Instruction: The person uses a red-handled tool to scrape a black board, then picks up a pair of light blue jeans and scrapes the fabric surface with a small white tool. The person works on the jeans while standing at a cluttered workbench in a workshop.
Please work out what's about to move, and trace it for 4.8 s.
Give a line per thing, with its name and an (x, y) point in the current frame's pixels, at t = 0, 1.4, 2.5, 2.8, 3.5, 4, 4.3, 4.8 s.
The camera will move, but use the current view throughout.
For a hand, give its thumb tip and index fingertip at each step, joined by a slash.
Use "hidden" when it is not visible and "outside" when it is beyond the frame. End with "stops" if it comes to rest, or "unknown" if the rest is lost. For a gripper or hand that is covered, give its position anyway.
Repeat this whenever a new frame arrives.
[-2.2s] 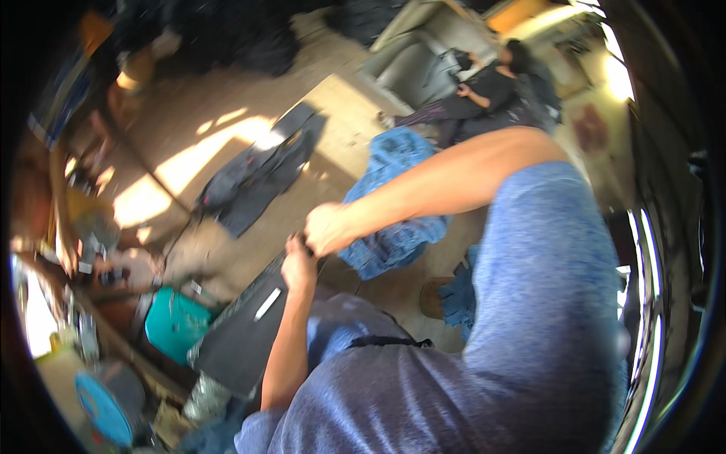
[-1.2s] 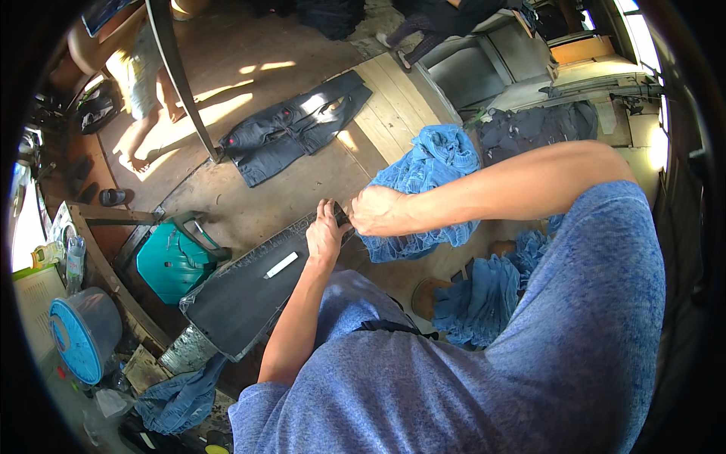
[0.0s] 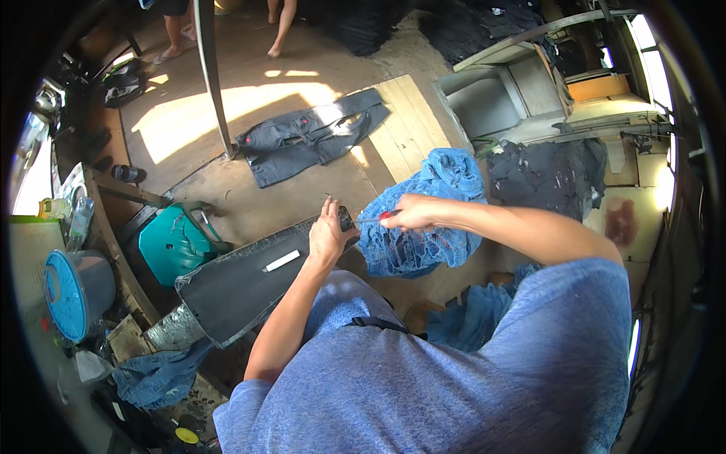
red-handled screwdriver: (386, 216) (206, 293) (197, 282) (191, 287) (198, 280) (199, 289) (191, 310) (179, 334)
left hand: (354, 230)/(337, 200) (209, 311)/(214, 303) (226, 311)/(207, 317) (218, 314)/(200, 320) (207, 299)/(200, 298) stops
right hand: (383, 225)/(397, 226) (208, 309)/(208, 303) (202, 297)/(211, 280) (195, 294)/(199, 282) (207, 273)/(195, 267) (206, 274)/(195, 274) (194, 298)/(183, 295) (184, 328)/(177, 322)

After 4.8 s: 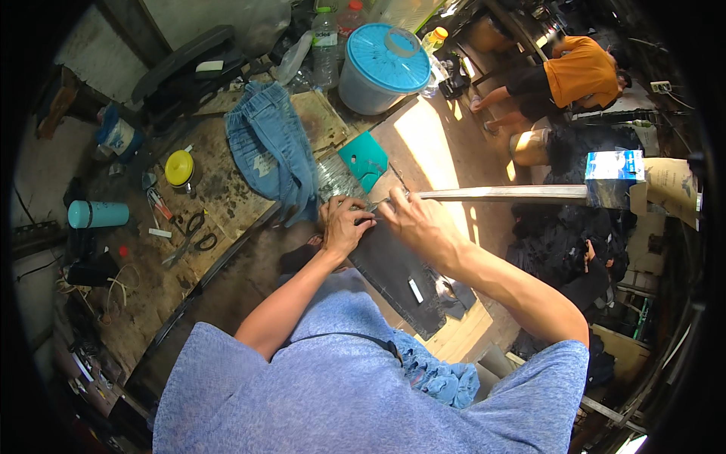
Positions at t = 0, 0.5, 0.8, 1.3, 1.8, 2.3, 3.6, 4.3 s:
red-handled screwdriver: (380, 211) (394, 218) (391, 216) (396, 213) (395, 212) (399, 220) (398, 221) (405, 226)
left hand: (373, 225)/(370, 217) (371, 223)/(372, 216) (371, 224)/(372, 219) (373, 225)/(372, 218) (373, 225)/(372, 220) (374, 225)/(372, 221) (380, 223)/(377, 220) (253, 169)/(227, 174)
right hand: (394, 221)/(394, 211) (406, 227)/(409, 217) (398, 224)/(412, 220) (402, 216)/(414, 211) (401, 219)/(417, 215) (401, 218)/(409, 226) (417, 233)/(412, 217) (406, 223)/(414, 229)

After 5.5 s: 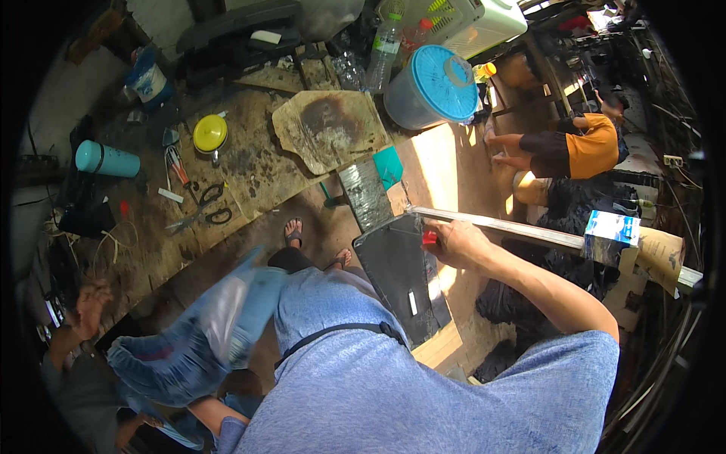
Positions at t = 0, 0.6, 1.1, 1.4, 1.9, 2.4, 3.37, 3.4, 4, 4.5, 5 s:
blue jeans with frayed patch: (198, 340) (141, 332) (124, 376) (124, 376) hidden hidden hidden hidden hidden hidden hidden
left hand: (136, 344)/(131, 327) (116, 391)/(118, 392) (387, 233)/(386, 219) (391, 230)/(389, 226) (391, 233)/(391, 228) (392, 233)/(392, 229) (394, 240)/(392, 227) (394, 240)/(392, 228) (394, 234)/(391, 226) stops
right hand: (429, 248)/(431, 228) (434, 247)/(427, 234) (431, 245)/(434, 231) (429, 251)/(422, 231) (429, 234)/(427, 221) (423, 235)/(431, 233) (429, 244)/(433, 242) (429, 241)/(433, 246) (432, 246)/(435, 245) (430, 243)/(433, 245) (430, 240)/(432, 237)

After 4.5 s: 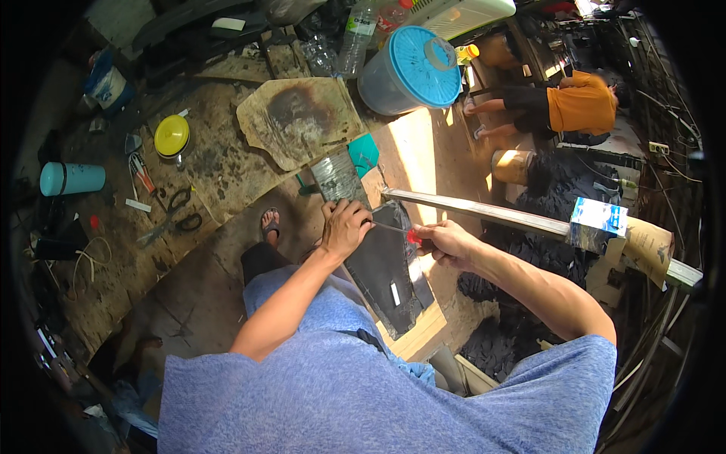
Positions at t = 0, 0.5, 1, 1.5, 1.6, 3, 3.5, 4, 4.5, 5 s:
left hand: (371, 226)/(368, 221) (372, 225)/(368, 221) (375, 225)/(370, 208) (375, 227)/(370, 221) (374, 226)/(370, 220) (357, 273)/(365, 275) (383, 219)/(393, 215) stops
right hand: (411, 237)/(414, 237) (411, 233)/(413, 229) (412, 223)/(412, 231) (416, 219)/(419, 232) (418, 230)/(415, 217) (415, 229)/(416, 228) (428, 240)/(413, 220) (423, 245)/(405, 227) (428, 244)/(402, 223) (421, 245)/(402, 216)

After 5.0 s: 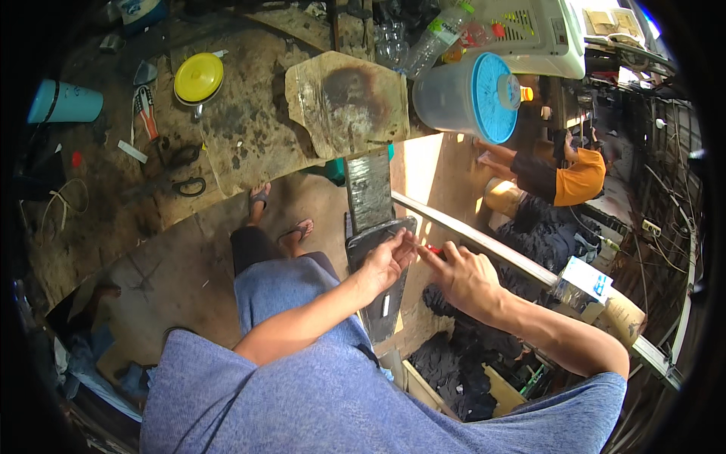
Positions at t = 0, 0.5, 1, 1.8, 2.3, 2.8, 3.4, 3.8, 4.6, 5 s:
red-handled screwdriver: (429, 250) (429, 251) (423, 254) (426, 250) (428, 248) (417, 249) (310, 290) (129, 206) hidden hidden
small white tool: (386, 305) (386, 305) (386, 305) (386, 305) (386, 305) (386, 305) (386, 305) (386, 305) (379, 300) (406, 382)
left hand: (398, 232)/(405, 230) (402, 231)/(406, 236) (402, 231)/(409, 233) (403, 226)/(404, 234) (404, 225)/(408, 236) (402, 223)/(402, 234) (290, 238)/(307, 240) (116, 178)/(126, 175) (212, 91)/(185, 70) (406, 235)/(417, 222)
right hand: (436, 271)/(426, 239) (432, 256)/(432, 247) (424, 249)/(418, 252) (441, 271)/(422, 237) (426, 254)/(430, 234) (417, 242)/(416, 256) (406, 303)/(402, 292) (386, 291)/(407, 280) (368, 298)/(376, 296) (406, 374)/(402, 377)

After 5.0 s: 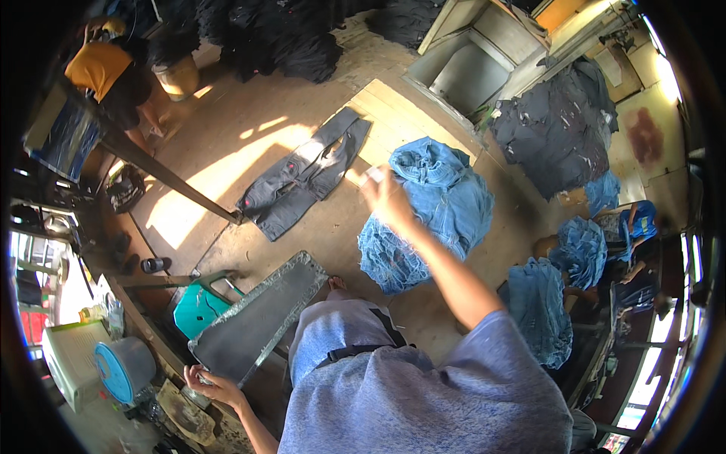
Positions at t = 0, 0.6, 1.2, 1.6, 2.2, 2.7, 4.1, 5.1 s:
small white tool: (374, 175) hidden hidden hidden (277, 334) (315, 234) (297, 312) hidden
light blue jeans: (429, 162) (419, 166) (310, 143) (311, 269) (264, 316) (273, 309) (266, 294) (266, 276)
left hand: (199, 371)/(187, 367) (285, 265)/(285, 260) (289, 146)/(309, 143) (295, 246)/(306, 245) (212, 332)/(216, 328) (264, 302)/(257, 289) (239, 287)/(236, 281) (257, 284)/(245, 267)
right hand: (361, 183)/(373, 175) (427, 155)/(432, 139) (325, 191)/(333, 168) (331, 290)/(339, 277) (265, 338)/(282, 332) (314, 233)/(321, 229) (289, 316)/(296, 313) (314, 334)/(318, 324)

